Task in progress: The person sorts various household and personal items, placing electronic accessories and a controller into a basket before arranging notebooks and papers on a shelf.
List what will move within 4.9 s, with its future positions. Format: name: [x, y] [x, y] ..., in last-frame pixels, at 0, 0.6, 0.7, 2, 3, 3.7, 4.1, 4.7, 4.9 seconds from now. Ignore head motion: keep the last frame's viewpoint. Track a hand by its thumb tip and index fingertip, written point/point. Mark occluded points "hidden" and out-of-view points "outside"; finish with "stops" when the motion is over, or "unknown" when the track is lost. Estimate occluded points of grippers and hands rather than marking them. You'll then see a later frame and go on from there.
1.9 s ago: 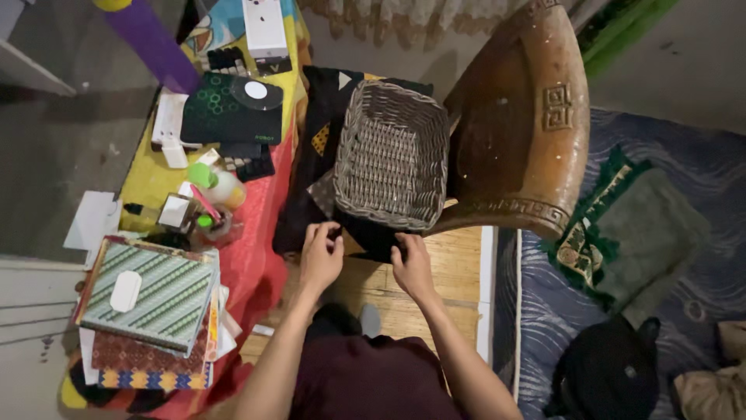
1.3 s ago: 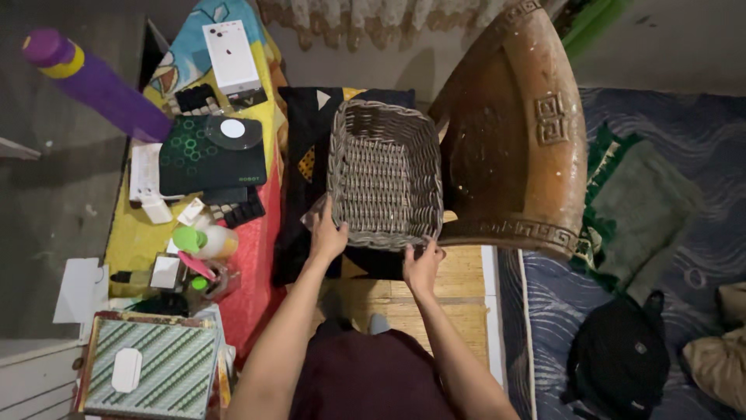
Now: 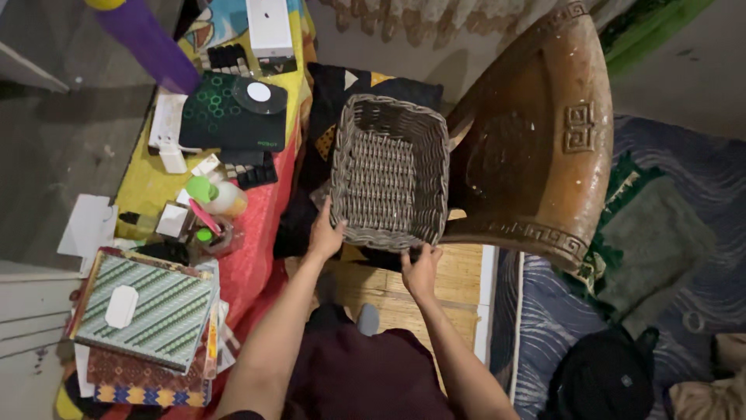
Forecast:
gray wicker basket: [389, 174] [390, 168] [390, 167] [393, 158] stops
white iPhone box: [269, 26] [269, 26] [269, 26] [269, 26] [269, 26] [269, 26] [266, 7] [272, 5] [273, 2]
left hand: [345, 223]/[327, 196] [340, 211]/[340, 198] [342, 215]/[340, 199] [290, 177]/[282, 159] [275, 156]/[263, 139] [241, 35]/[228, 12] [235, 14]/[226, 7] [253, 21]/[244, 7] [257, 17]/[247, 6]
right hand: [405, 251]/[418, 246] [395, 257]/[403, 239] [396, 257]/[405, 240] [332, 169]/[334, 159] [314, 123]/[314, 122] [293, 32]/[297, 23] [278, 6]/outside [278, 7]/outside [282, 3]/outside

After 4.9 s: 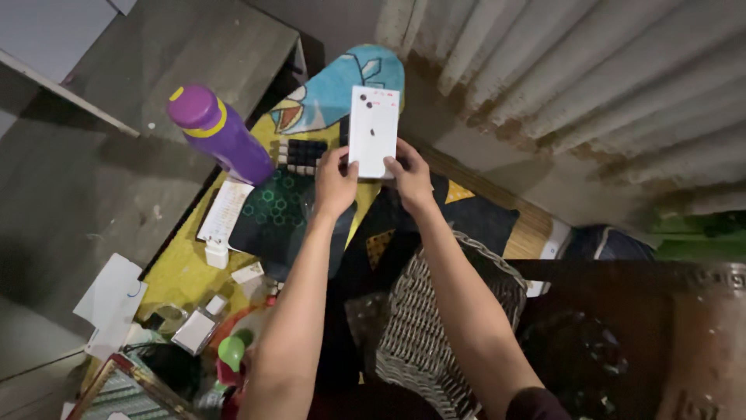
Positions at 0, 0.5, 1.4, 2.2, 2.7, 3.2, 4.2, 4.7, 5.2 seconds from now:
white iPhone box: [374, 132] [400, 204] [470, 280] [463, 283] [466, 293] stops
flat dark gray product box: [361, 164] [361, 164] [361, 164] [361, 164] [361, 164] [361, 164] [364, 151] [387, 157] [426, 228]
left hand: [356, 164]/[348, 149] [378, 193]/[366, 164] [448, 284]/[446, 277] [438, 307]/[437, 279] [443, 280]/[444, 262] [367, 215]/[364, 200] [353, 155]/[346, 134] [372, 165]/[356, 141] [397, 213]/[399, 198]
right hand: [386, 158]/[390, 137] [430, 224]/[427, 207] [494, 305]/[498, 296] [467, 319]/[481, 298] [476, 282]/[481, 270] [432, 237]/[436, 225] [373, 170]/[384, 163] [405, 177]/[410, 163] [455, 236]/[454, 221]

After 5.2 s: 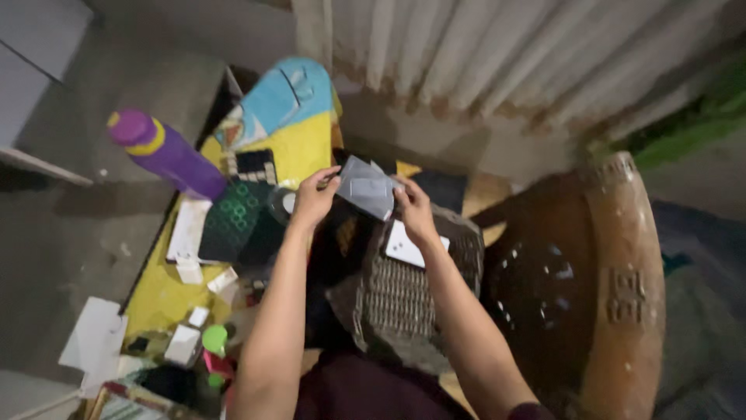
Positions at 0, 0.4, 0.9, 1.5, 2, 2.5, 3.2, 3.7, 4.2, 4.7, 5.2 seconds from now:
flat dark gray product box: [368, 188] [403, 226] [412, 244] [424, 267] [426, 246] [436, 246] [441, 240] [438, 246] [437, 247] [441, 241] [441, 241]
left hand: [339, 180]/[338, 167] [376, 218]/[368, 204] [398, 247]/[384, 231] [401, 271]/[391, 258] [407, 262]/[401, 241] [412, 267]/[412, 240] [408, 264]/[416, 246] [408, 272]/[411, 251] [405, 272]/[405, 246] [358, 260]/[358, 240] [299, 261]/[296, 246]
right hand: [396, 189]/[393, 177] [431, 231]/[430, 216] [429, 263]/[430, 244] [450, 274]/[450, 264] [442, 264]/[445, 258] [443, 266]/[462, 258] [444, 268]/[460, 258] [447, 267]/[462, 257] [446, 274]/[471, 261] [421, 253]/[427, 240] [348, 229]/[346, 219]

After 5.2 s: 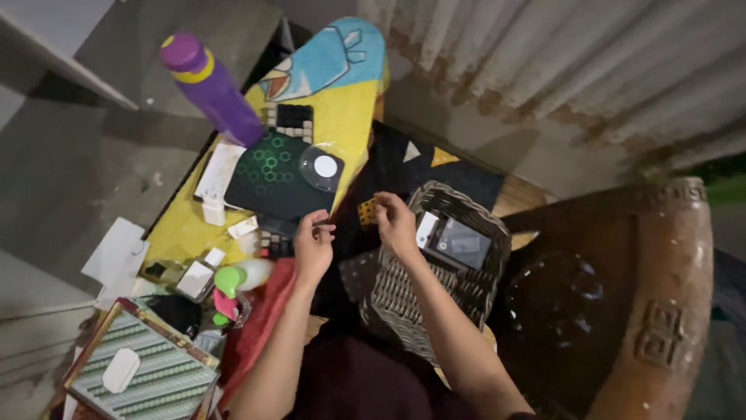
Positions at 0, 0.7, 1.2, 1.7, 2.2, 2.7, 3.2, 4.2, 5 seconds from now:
clear disc with white center: [325, 167] [325, 147] [339, 121] stops
black mouse pad with green hexagons: [280, 178] [280, 178] [280, 178] [283, 178] [300, 179] [375, 201] [420, 280] [415, 291] [412, 291]
left hand: [323, 228]/[324, 213] [314, 188]/[308, 164] [304, 178]/[302, 159] [281, 201]/[250, 184] [272, 193]/[252, 186] [340, 223]/[332, 214] [399, 299]/[400, 290] [390, 315]/[378, 285] [396, 327]/[394, 309]
right hand: [379, 206]/[378, 196] [346, 176]/[341, 163] [348, 152]/[347, 128] [301, 154]/[302, 132] [323, 157]/[327, 149] [415, 203]/[418, 191] [459, 271]/[455, 261] [453, 280]/[448, 270] [429, 327]/[435, 300]

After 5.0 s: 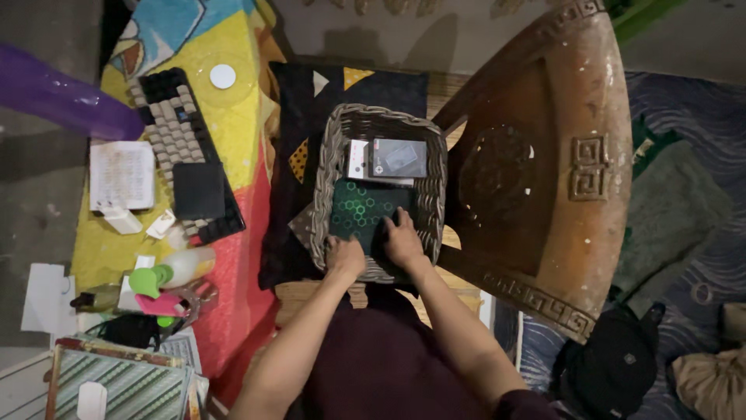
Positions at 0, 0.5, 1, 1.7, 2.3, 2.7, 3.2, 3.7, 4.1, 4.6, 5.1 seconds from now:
small black pouch: [198, 190] [198, 190] [198, 190] [192, 181] [282, 168] [347, 165] [390, 144] [399, 141] [399, 142] [402, 139] [405, 148]
left hand: [356, 256]/[350, 241] [292, 225]/[290, 217] [212, 226]/[193, 215] [200, 204]/[139, 194] [272, 197]/[230, 156] [333, 189]/[316, 139] [376, 159]/[376, 110] [387, 159]/[392, 111] [384, 156]/[395, 110] [387, 156]/[390, 109] [341, 168]/[334, 135]
right hand: [390, 244]/[387, 217] [366, 214]/[363, 196] [286, 180]/[279, 166] [209, 165]/[209, 158] [308, 163]/[310, 161] [372, 172]/[375, 170] [408, 165]/[418, 155] [409, 161]/[426, 140] [407, 167]/[424, 146] [409, 171]/[424, 152] [383, 162]/[388, 145]

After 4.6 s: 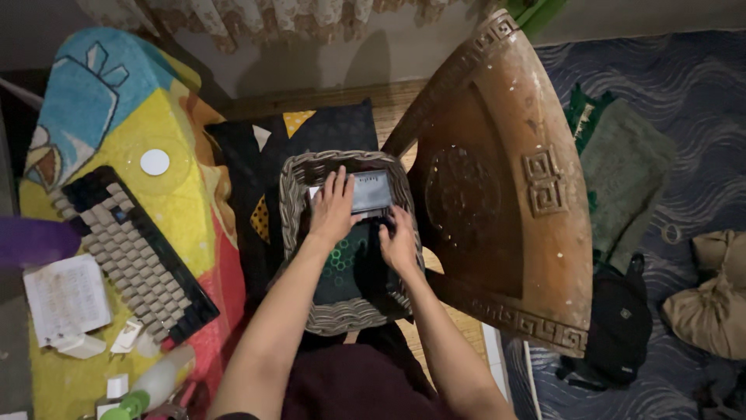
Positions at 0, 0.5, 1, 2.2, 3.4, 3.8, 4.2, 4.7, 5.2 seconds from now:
white bottle with green cap: [157, 381] [157, 381] [157, 381] [157, 381] [169, 389] [181, 363] [203, 341] [266, 296] [284, 287]
left hand: [358, 219]/[350, 175] [315, 254]/[300, 226] [235, 324]/[205, 311] outside outside outside outside [272, 347]/[230, 337] [286, 323]/[256, 305]
right hand: [384, 227]/[394, 205] [355, 235]/[356, 217] [282, 281]/[273, 268] [252, 377]/[234, 374] outside [178, 411]/[150, 384] [201, 378]/[172, 358] [274, 325]/[251, 294] [293, 319]/[274, 280]

